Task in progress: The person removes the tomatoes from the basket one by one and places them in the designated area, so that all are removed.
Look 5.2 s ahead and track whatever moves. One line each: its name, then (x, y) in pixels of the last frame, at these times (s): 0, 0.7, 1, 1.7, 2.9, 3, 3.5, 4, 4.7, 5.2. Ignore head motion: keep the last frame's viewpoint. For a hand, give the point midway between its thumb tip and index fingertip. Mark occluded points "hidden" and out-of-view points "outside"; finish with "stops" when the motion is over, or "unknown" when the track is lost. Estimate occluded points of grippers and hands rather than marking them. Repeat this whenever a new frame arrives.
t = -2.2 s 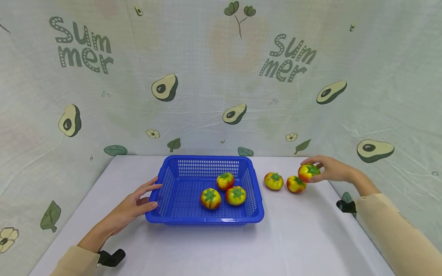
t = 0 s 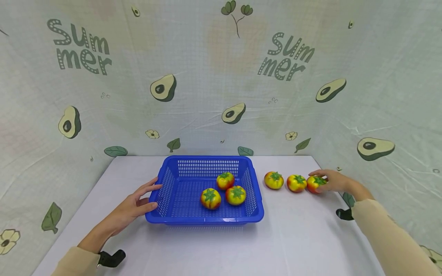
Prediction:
right hand: (316, 185) (316, 180) (309, 174) (276, 163) (212, 181) (209, 185) (206, 196) (207, 204) (207, 202) (211, 198)

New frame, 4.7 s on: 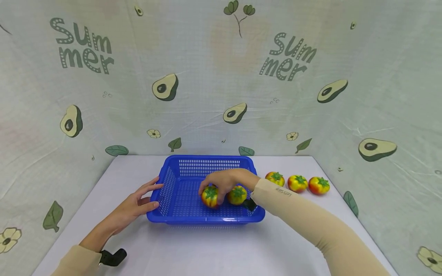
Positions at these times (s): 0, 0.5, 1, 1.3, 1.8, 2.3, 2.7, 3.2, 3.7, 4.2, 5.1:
yellow-red tomato: (211, 197) (215, 192) (231, 183) (243, 176) (267, 173) (280, 178) (285, 183) (286, 192) (285, 198) (284, 203) (283, 205)
right hand: (208, 202) (212, 198) (228, 188) (241, 181) (265, 176) (280, 181) (285, 187) (285, 195) (284, 201) (283, 204) (283, 207)

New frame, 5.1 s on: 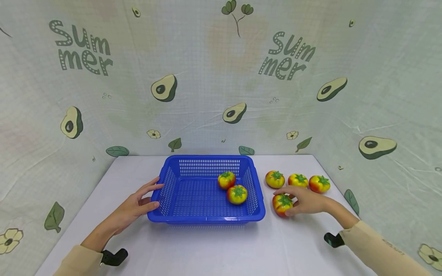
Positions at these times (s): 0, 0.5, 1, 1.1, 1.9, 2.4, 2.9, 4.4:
right hand: (283, 206) (284, 203) (285, 193) (284, 190) (254, 180) (240, 189) (235, 195) (234, 202)

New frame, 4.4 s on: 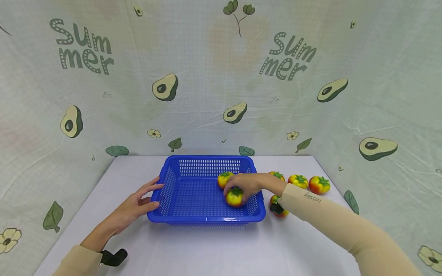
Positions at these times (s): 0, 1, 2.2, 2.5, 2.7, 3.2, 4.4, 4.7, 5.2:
yellow-red tomato: (235, 197) (234, 199) (262, 174) (275, 176) (284, 179) (297, 186) (305, 200) stops
right hand: (234, 203) (234, 205) (259, 178) (274, 179) (284, 183) (296, 190) (304, 204) stops

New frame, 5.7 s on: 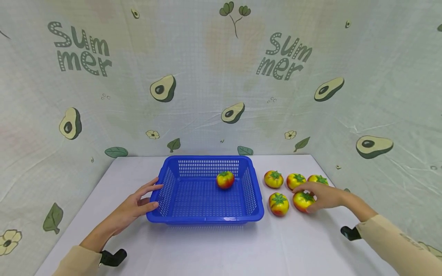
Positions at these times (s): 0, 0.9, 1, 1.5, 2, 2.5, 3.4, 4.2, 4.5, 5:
yellow-red tomato: (225, 180) (225, 180) (225, 180) (225, 180) (225, 180) (225, 180) (225, 181) (225, 183) (226, 183) (233, 174)
right hand: (302, 204) (293, 184) (286, 179) (252, 171) (234, 175) (227, 181) (225, 185) (225, 186) (225, 185) (233, 178)

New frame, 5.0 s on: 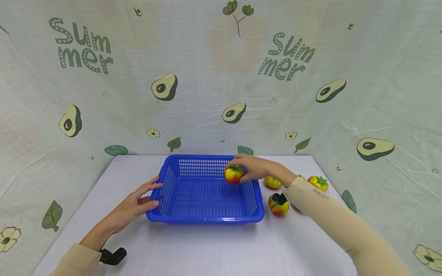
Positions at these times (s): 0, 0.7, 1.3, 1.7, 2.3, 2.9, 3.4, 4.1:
yellow-red tomato: (234, 174) (271, 166) (309, 179) (322, 189) (330, 200) (329, 203) (329, 203) (328, 206)
right hand: (234, 178) (273, 170) (311, 183) (324, 194) (332, 204) (331, 207) (331, 208) (332, 202)

